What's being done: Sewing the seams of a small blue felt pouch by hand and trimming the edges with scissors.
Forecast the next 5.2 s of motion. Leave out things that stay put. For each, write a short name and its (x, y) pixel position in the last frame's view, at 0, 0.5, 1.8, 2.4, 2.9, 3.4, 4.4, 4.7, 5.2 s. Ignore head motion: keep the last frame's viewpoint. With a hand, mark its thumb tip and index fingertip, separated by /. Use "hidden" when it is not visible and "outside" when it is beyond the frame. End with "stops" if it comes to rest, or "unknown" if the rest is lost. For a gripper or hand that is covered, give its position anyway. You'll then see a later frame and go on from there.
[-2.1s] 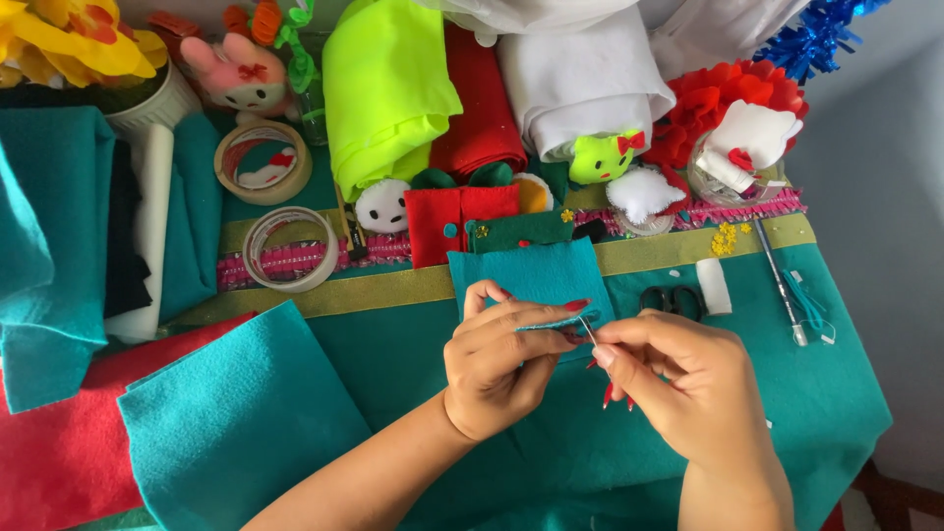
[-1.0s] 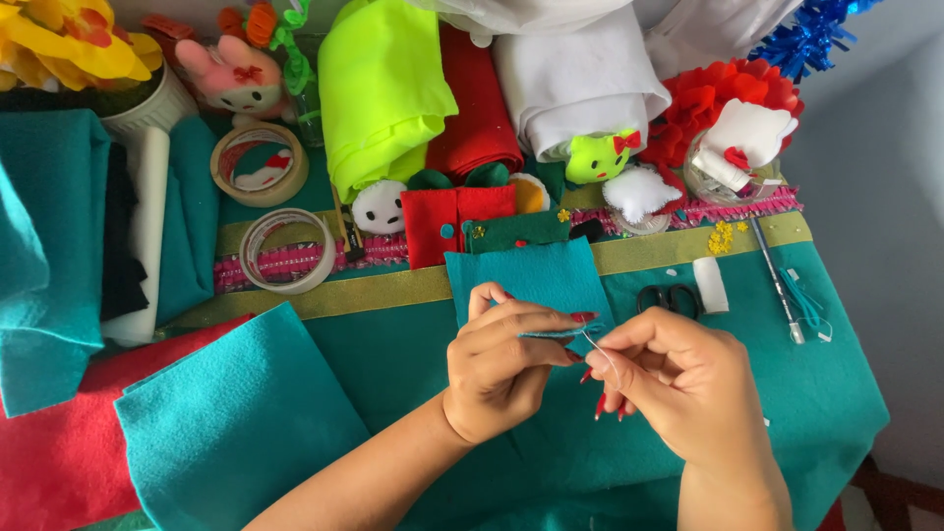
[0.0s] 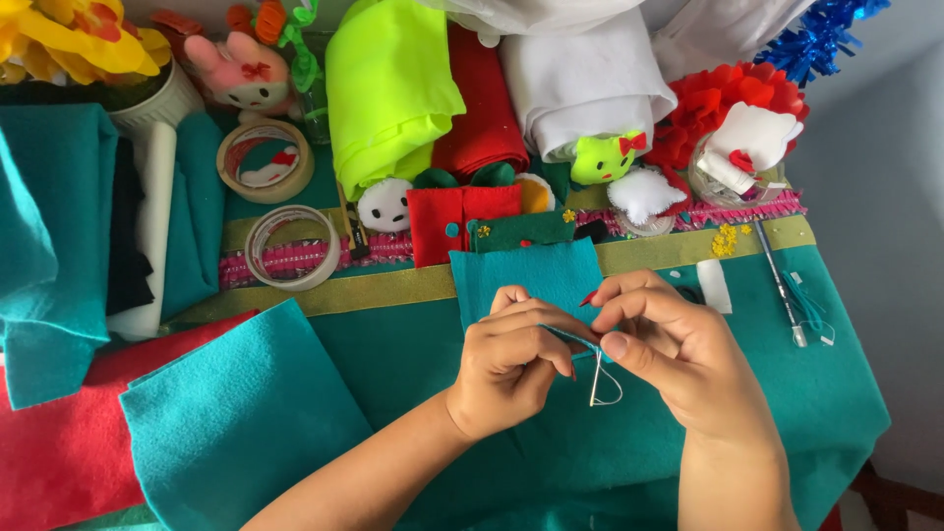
small blue felt pouch: (578, 342) (585, 348) (576, 338) (572, 345) (571, 353) (578, 338) (577, 366) stops
sewing needle with white thread: (596, 379) (625, 334) (591, 313) (581, 310) (576, 306) (610, 305) (697, 318) (717, 333) (731, 348)
left hand: (567, 332)/(564, 377) (571, 337)/(566, 383) (556, 329)/(556, 341) (562, 327)/(555, 327) (566, 325)/(555, 327) (570, 320)/(589, 350) (576, 346)/(596, 365) (572, 345)/(592, 364) (574, 335)/(595, 346)
right hand: (608, 340)/(599, 330) (645, 306)/(635, 318) (629, 297)/(607, 299) (617, 315)/(600, 308) (589, 342)/(591, 322) (643, 307)/(619, 297) (776, 330)/(734, 324) (802, 341)/(760, 342) (803, 356)/(762, 357)

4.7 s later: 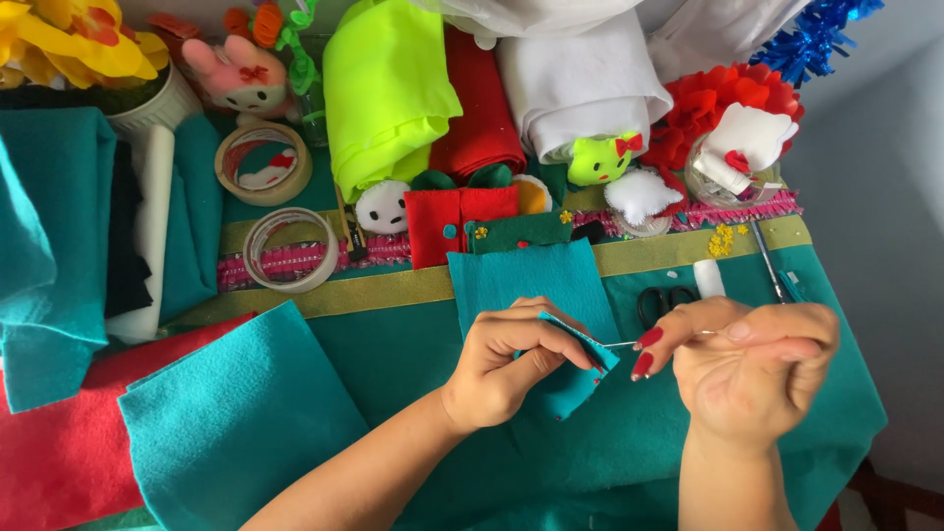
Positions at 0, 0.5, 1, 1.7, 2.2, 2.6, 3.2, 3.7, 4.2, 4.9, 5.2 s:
small blue felt pouch: (571, 372) (571, 364) (568, 327) (549, 320) (549, 320) (546, 318) (551, 324) (554, 329) stops
sewing needle with white thread: (711, 332) (725, 347) (717, 318) (604, 352) (591, 332) (588, 328) (584, 327) (587, 333) (585, 337) (560, 355) (570, 361)
left hand: (568, 345)/(587, 364) (570, 335)/(591, 346) (584, 347)/(589, 346) (560, 333)/(576, 337) (562, 334)/(574, 333) (563, 330)/(573, 330) (562, 334)/(580, 337) (547, 330)/(573, 356) (549, 331)/(566, 365) (544, 327)/(554, 367) (550, 332)/(556, 373)
right hand: (795, 339)/(754, 340) (796, 354)/(755, 356) (716, 348)/(734, 320) (622, 350)/(609, 338) (603, 346)/(598, 337) (596, 341)/(591, 324) (593, 346)/(587, 337) (594, 352)/(587, 358) (591, 344)/(602, 347) (580, 345)/(581, 341) (598, 330)/(595, 347)

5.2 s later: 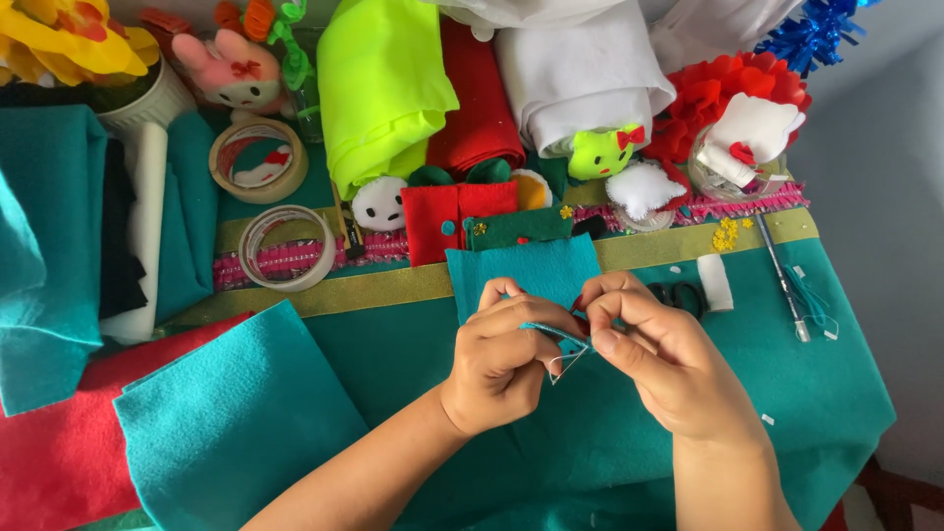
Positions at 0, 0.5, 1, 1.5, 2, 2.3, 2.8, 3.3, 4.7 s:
sewing needle with white thread: (571, 361) (597, 323) (608, 325) (612, 323) (593, 312) stops
left hand: (550, 332)/(557, 373) (546, 327)/(549, 376) (540, 333)/(552, 375) (561, 337)/(558, 364) (551, 327)/(558, 348) (551, 324)/(559, 351) (552, 325)/(560, 350) (557, 325)/(562, 348) (569, 333)/(538, 293)
right hand: (600, 329)/(596, 347) (631, 322)/(591, 298) (636, 301)/(628, 301) (646, 321)/(638, 314) (631, 299)/(605, 304) (628, 297)/(605, 298) (634, 296)/(609, 297) (625, 310)/(599, 311) (613, 329)/(616, 325)

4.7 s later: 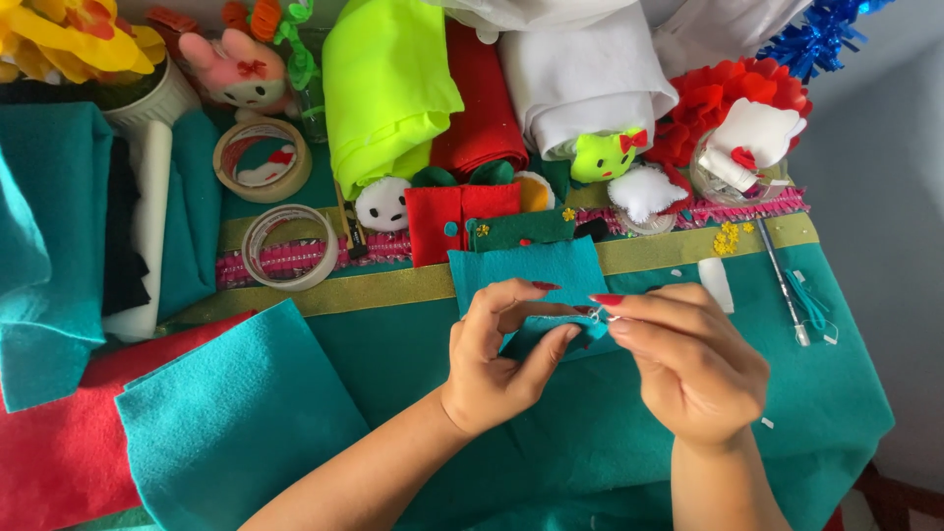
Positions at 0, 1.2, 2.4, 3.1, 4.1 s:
small blue felt pouch: (555, 333) (570, 369) (551, 346) (542, 329) (563, 356)
sewing needle with white thread: (593, 311) (719, 362) (561, 296) hidden (585, 303)
left hand: (571, 334)/(540, 294) (570, 340)/(578, 330) (545, 282)/(556, 286) (535, 280)/(548, 270) (585, 351)/(606, 324)
right hand: (616, 331)/(618, 327) (755, 363)/(752, 370) (566, 302)/(579, 306) (660, 279)/(658, 286) (601, 325)/(577, 327)

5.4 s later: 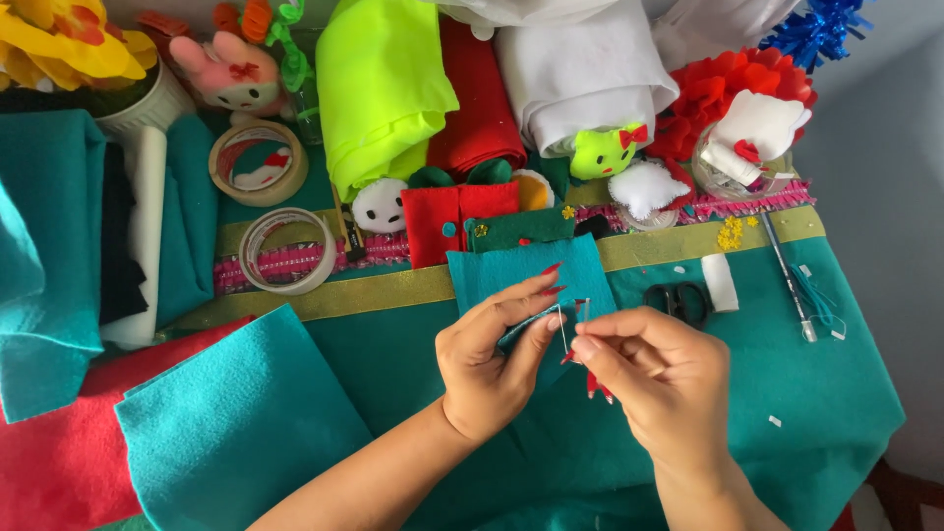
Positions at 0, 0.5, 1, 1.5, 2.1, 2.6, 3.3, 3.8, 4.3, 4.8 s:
small blue felt pouch: (534, 324) (535, 330) (534, 331) (542, 336) (542, 330) (556, 344) (564, 341) stops
sewing needle with white thread: (562, 330) (564, 329) (568, 330) (571, 330) (570, 313) (591, 333) (596, 317) (583, 318) (586, 316) (590, 314)
left hand: (559, 319)/(557, 303) (555, 317)/(554, 302) (561, 326)/(560, 312) (567, 340)/(569, 321) (557, 324)/(565, 310) (570, 333)/(582, 332) (570, 332)/(580, 318) stops
right hand: (579, 343)/(580, 332) (569, 340)/(573, 356) (569, 343)/(575, 358) (574, 345)/(580, 369) (573, 345)/(576, 360) (591, 336)/(593, 324) (628, 328)/(616, 322) (611, 317)/(593, 310) (610, 310)/(598, 310) (620, 301)/(605, 308)

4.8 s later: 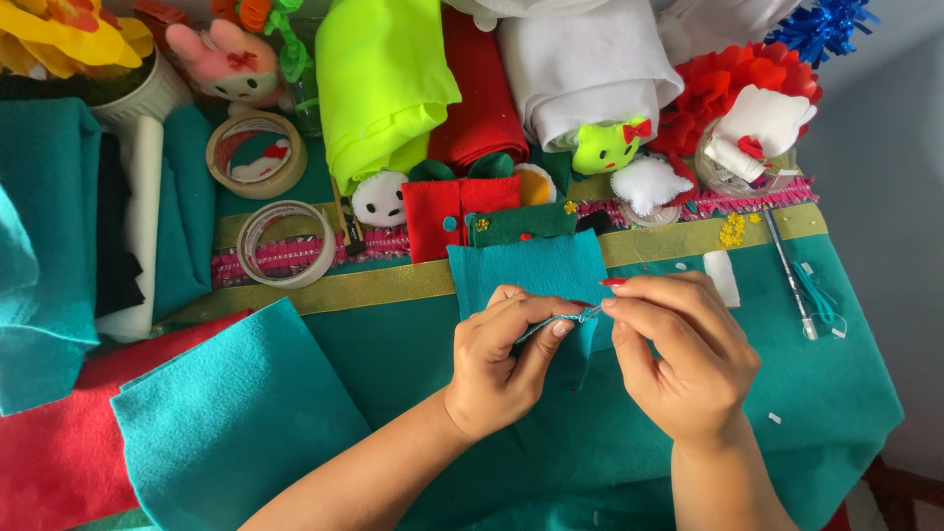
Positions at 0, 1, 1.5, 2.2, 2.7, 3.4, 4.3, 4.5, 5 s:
small blue felt pouch: (568, 339) (566, 337) (560, 352) (568, 371) (574, 384) (570, 406) (565, 359) (545, 332) (535, 333)
sewing needle with white thread: (592, 310) (584, 317) (581, 335) (616, 311) (649, 328) (745, 346) (719, 335) (593, 348) (573, 335)
left hand: (568, 322)/(579, 313) (563, 324)/(577, 306) (558, 324)/(549, 284) (572, 335)/(571, 298) (590, 352)/(594, 314) (581, 351)/(587, 343) (606, 369)/(581, 342) (577, 330)/(571, 329) (569, 326)/(566, 324)
right hand: (621, 297)/(606, 305) (604, 315)/(595, 309) (581, 325)/(576, 323) (646, 329)/(640, 318) (676, 339)/(663, 322) (743, 355)/(726, 345) (692, 348)/(698, 323) (636, 380)/(627, 370) (579, 349)/(580, 340)

